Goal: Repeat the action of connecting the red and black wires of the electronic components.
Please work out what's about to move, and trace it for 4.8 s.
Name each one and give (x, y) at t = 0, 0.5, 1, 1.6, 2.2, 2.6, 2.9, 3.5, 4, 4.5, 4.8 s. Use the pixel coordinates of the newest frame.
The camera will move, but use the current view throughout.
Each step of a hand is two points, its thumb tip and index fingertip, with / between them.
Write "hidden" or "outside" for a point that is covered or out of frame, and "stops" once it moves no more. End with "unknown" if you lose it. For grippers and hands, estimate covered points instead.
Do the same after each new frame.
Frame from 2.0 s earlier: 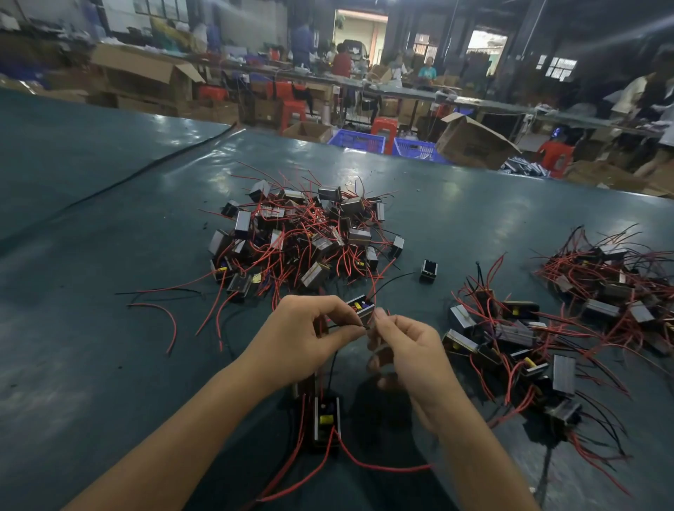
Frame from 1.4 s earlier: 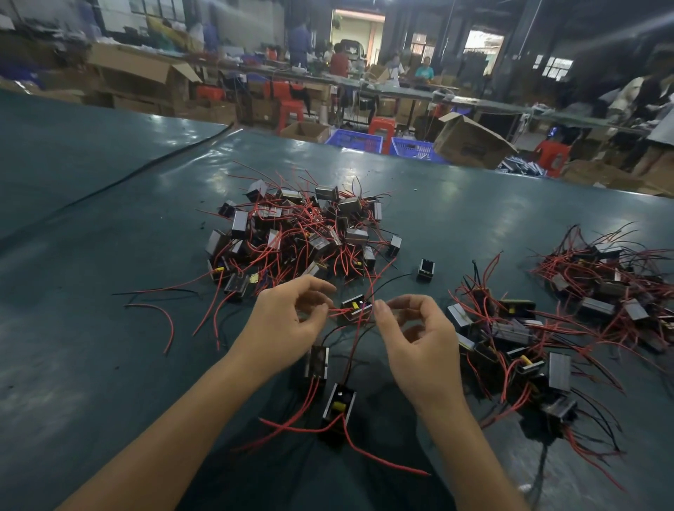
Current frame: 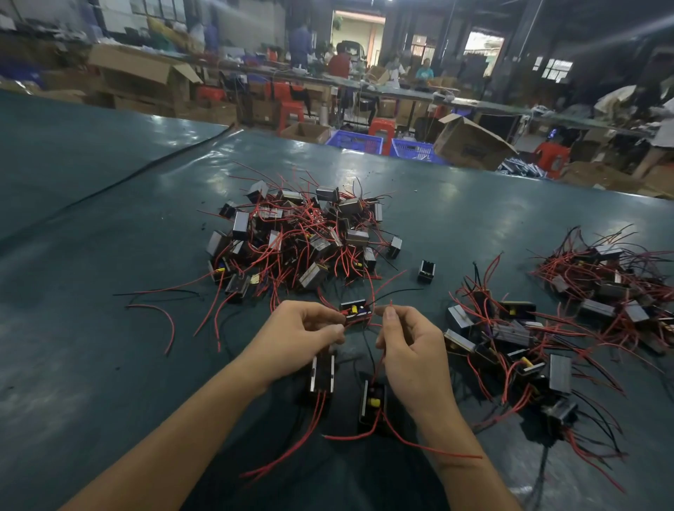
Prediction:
black electronic module with red and black wires: (373, 404) (372, 403) (369, 404) (367, 405) (367, 409) (366, 410) (366, 409) (366, 410) (360, 406) (351, 401) (347, 402)
black electronic module with red and black wires: (322, 373) (322, 373) (323, 373) (322, 376) (324, 380) (324, 379) (324, 379) (327, 392) (325, 385) stops
left hand: (337, 326)/(345, 323) (327, 327)/(329, 315) (343, 308)/(349, 307) (350, 305)/(356, 308) (371, 320)/(380, 317) (367, 321)/(375, 319) (376, 325)/(379, 319) (375, 329)/(381, 323) (371, 320)/(375, 320) (365, 318)/(366, 320) (360, 315)/(362, 317)
right hand: (386, 308)/(371, 317) (384, 308)/(372, 321) (369, 310)/(365, 302) (362, 312)/(359, 298) (371, 303)/(369, 303) (370, 307)/(368, 304) (369, 309)/(368, 304) (376, 313)/(373, 311) (375, 306)/(369, 311) (371, 314)/(366, 336) (367, 310)/(365, 329)

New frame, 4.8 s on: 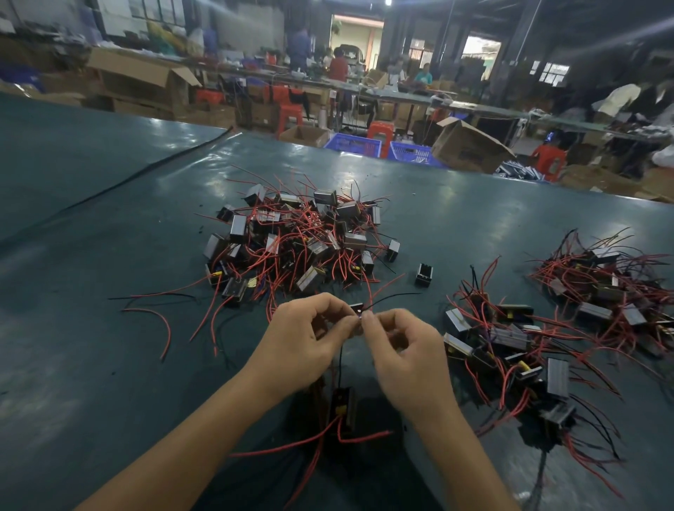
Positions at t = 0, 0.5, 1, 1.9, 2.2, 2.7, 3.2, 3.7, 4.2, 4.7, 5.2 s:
black electronic module with red and black wires: (343, 408) (339, 403) (339, 412) (333, 405) (332, 412) (333, 424) (333, 413) (332, 413) (335, 413) (333, 410) (326, 414)
black electronic module with red and black wires: (318, 391) (317, 390) (315, 391) (310, 381) (305, 379) (308, 397) (304, 383) (308, 388) (307, 386) (303, 375) (303, 374)
left hand: (357, 320)/(358, 322) (357, 323)/(361, 327) (360, 325)/(362, 327) (351, 319)/(354, 322) (351, 326)/(354, 332) (361, 348)/(358, 346) (351, 324)/(352, 328) (354, 335)/(352, 333) (356, 336)/(353, 332) (350, 319)/(352, 322) (350, 325)/(353, 333)
right hand: (364, 314)/(362, 334) (359, 319)/(361, 324) (361, 312)/(362, 322) (353, 323)/(348, 334) (351, 332)/(355, 329) (358, 341)/(359, 351) (356, 329)/(352, 327) (354, 331)/(350, 350) (356, 326)/(355, 353) (353, 324)/(351, 328) (354, 320)/(350, 324)

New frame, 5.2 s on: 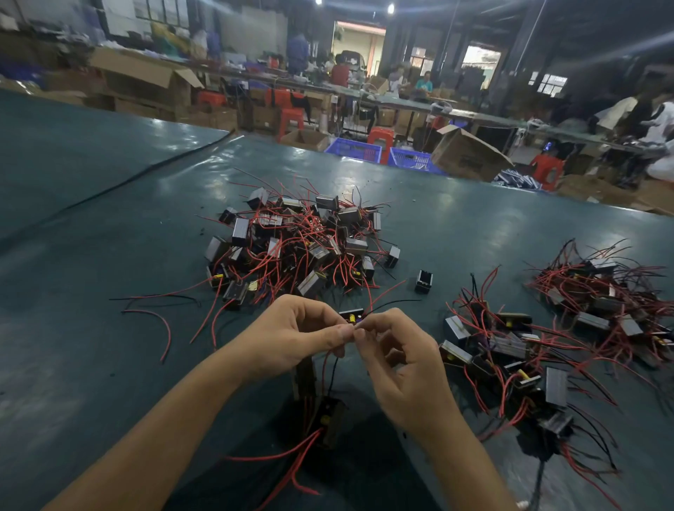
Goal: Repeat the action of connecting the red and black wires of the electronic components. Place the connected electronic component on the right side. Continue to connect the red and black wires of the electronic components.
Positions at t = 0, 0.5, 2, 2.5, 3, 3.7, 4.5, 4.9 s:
black electronic module with red and black wires: (327, 419) (354, 391) hidden hidden hidden hidden hidden hidden
black electronic module with red and black wires: (304, 379) (333, 368) hidden hidden hidden hidden hidden hidden
black electronic module with red and black wires: (352, 317) (352, 317) (354, 382) (324, 356) (302, 352) (272, 348) (278, 340) (284, 347)
black electronic module with red and black wires: (311, 284) (311, 284) (311, 284) (311, 284) (309, 289) (344, 302) (378, 325) (357, 375)
left hand: (352, 331)/(355, 339) (341, 314)/(349, 305) (330, 341)/(326, 348) (336, 317)/(341, 333) (288, 286)/(292, 310) (281, 270)/(283, 301) (261, 259)/(311, 302) (311, 296)/(328, 316)
right hand: (356, 325)/(352, 330) (400, 304)/(391, 315) (348, 341)/(346, 323) (360, 325)/(373, 285) (310, 301)/(306, 264) (340, 307)/(347, 298) (404, 290)/(385, 305) (350, 334)/(363, 318)

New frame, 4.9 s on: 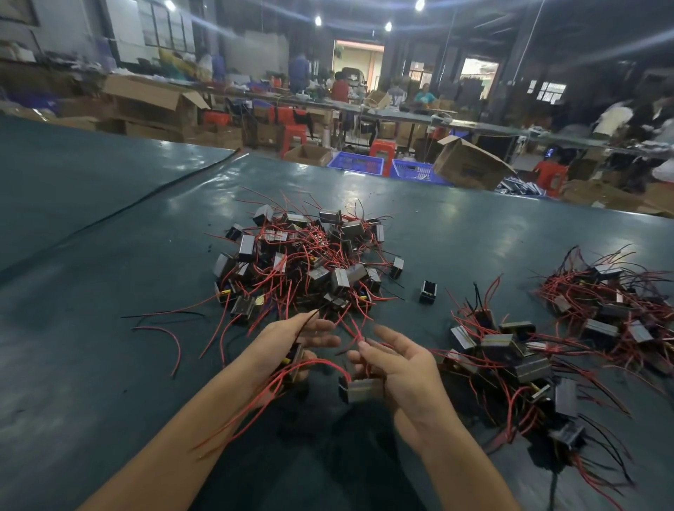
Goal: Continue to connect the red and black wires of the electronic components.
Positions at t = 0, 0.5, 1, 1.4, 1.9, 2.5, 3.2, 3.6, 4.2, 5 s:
black electronic module with red and black wires: (291, 361) (297, 361) (310, 375) (318, 394) (312, 398) (312, 414) (310, 422) stops
black electronic module with red and black wires: (363, 389) (374, 412) (379, 419) (374, 435) (377, 430) (378, 441) (380, 457) (379, 459) (379, 458) (379, 452)
left hand: (316, 310)/(334, 329) (311, 287)/(343, 324) (325, 315)/(332, 324) (346, 322)/(351, 337) (355, 326)/(349, 342) (346, 321)/(357, 330) (346, 330)/(360, 318) (354, 338)/(360, 336) stops
right hand: (355, 348)/(367, 331) (371, 330)/(360, 333) (376, 332)/(369, 336) (354, 345)/(351, 347) (364, 336)/(356, 340) (367, 329)/(359, 334) (353, 342)/(347, 342) (357, 340)/(352, 342) (359, 338)/(350, 342) (364, 336)/(357, 338)

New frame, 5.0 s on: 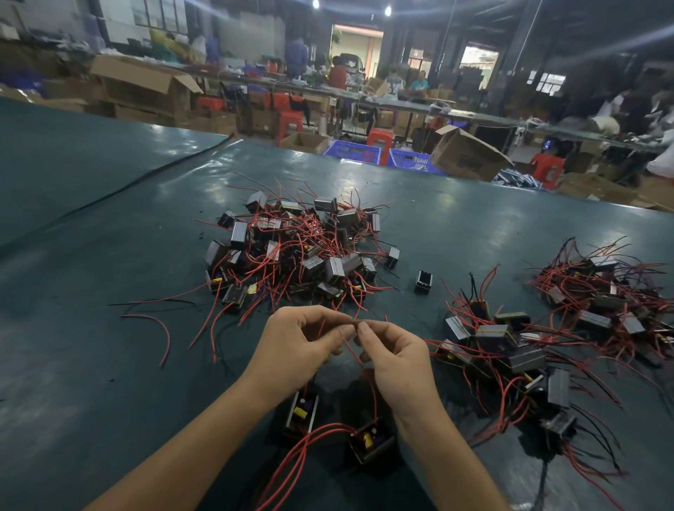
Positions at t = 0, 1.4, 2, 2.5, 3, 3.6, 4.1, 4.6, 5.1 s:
black electronic module with red and black wires: (301, 413) (306, 409) (318, 399) (298, 399) (294, 390) (299, 401) (294, 397) (290, 393) (294, 400)
black electronic module with red and black wires: (372, 441) (369, 443) (362, 438) (335, 433) (319, 430) (312, 430) (311, 427) stops
left hand: (351, 330)/(355, 323) (355, 323)/(364, 327) (358, 323)/(373, 338) (355, 336)/(354, 340) (349, 329)/(350, 336) (348, 333)/(349, 340) (353, 341)/(349, 341) (347, 327)/(344, 334) (351, 333)/(348, 338)
right hand: (358, 325)/(351, 327) (354, 330)/(344, 314) (362, 314)/(360, 317) (358, 327)/(360, 346) (355, 323)/(356, 325) (350, 334)/(352, 346) (352, 348)/(362, 358) (351, 335)/(351, 333) (355, 329)/(351, 340)

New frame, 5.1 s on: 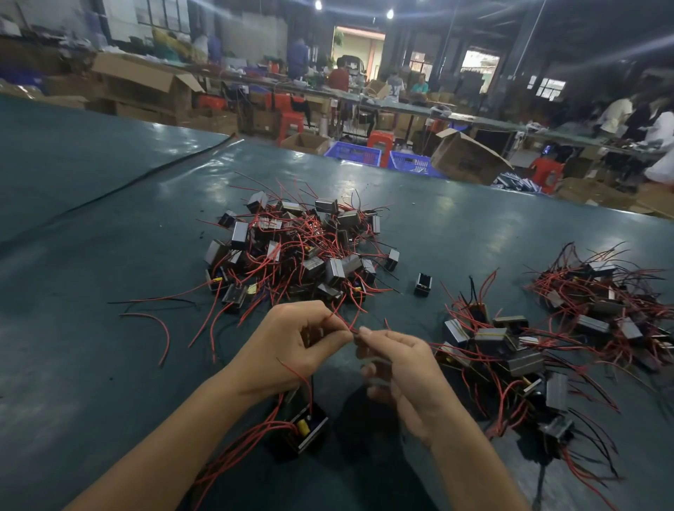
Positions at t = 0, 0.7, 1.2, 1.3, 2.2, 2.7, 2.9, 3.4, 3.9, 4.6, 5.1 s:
black electronic module with red and black wires: (293, 400) (291, 394) (289, 389) (287, 389) (282, 395) hidden hidden hidden hidden (292, 374) (297, 380)
black electronic module with red and black wires: (306, 427) (304, 425) (301, 420) (301, 422) (297, 427) (294, 424) (296, 417) (292, 411) (294, 411) (328, 415) (327, 428)
left hand: (351, 334)/(348, 340) (349, 336)/(345, 339) (348, 327)/(348, 334) (347, 329)/(347, 334) (345, 335)/(346, 337) (354, 340)/(352, 340) (347, 330)/(347, 331) (345, 329)/(343, 331) (337, 312)/(342, 317) (340, 305)/(336, 305) (344, 315)/(348, 310)
right hand: (355, 330)/(351, 342) (354, 337)/(354, 357) (351, 330)/(351, 327) (349, 332)/(351, 335) (349, 331)/(346, 348) (349, 346)/(350, 355) (355, 324)/(354, 335) (349, 328)/(348, 350) (289, 366)/(305, 326) (347, 315)/(344, 314) (349, 317)/(350, 313)

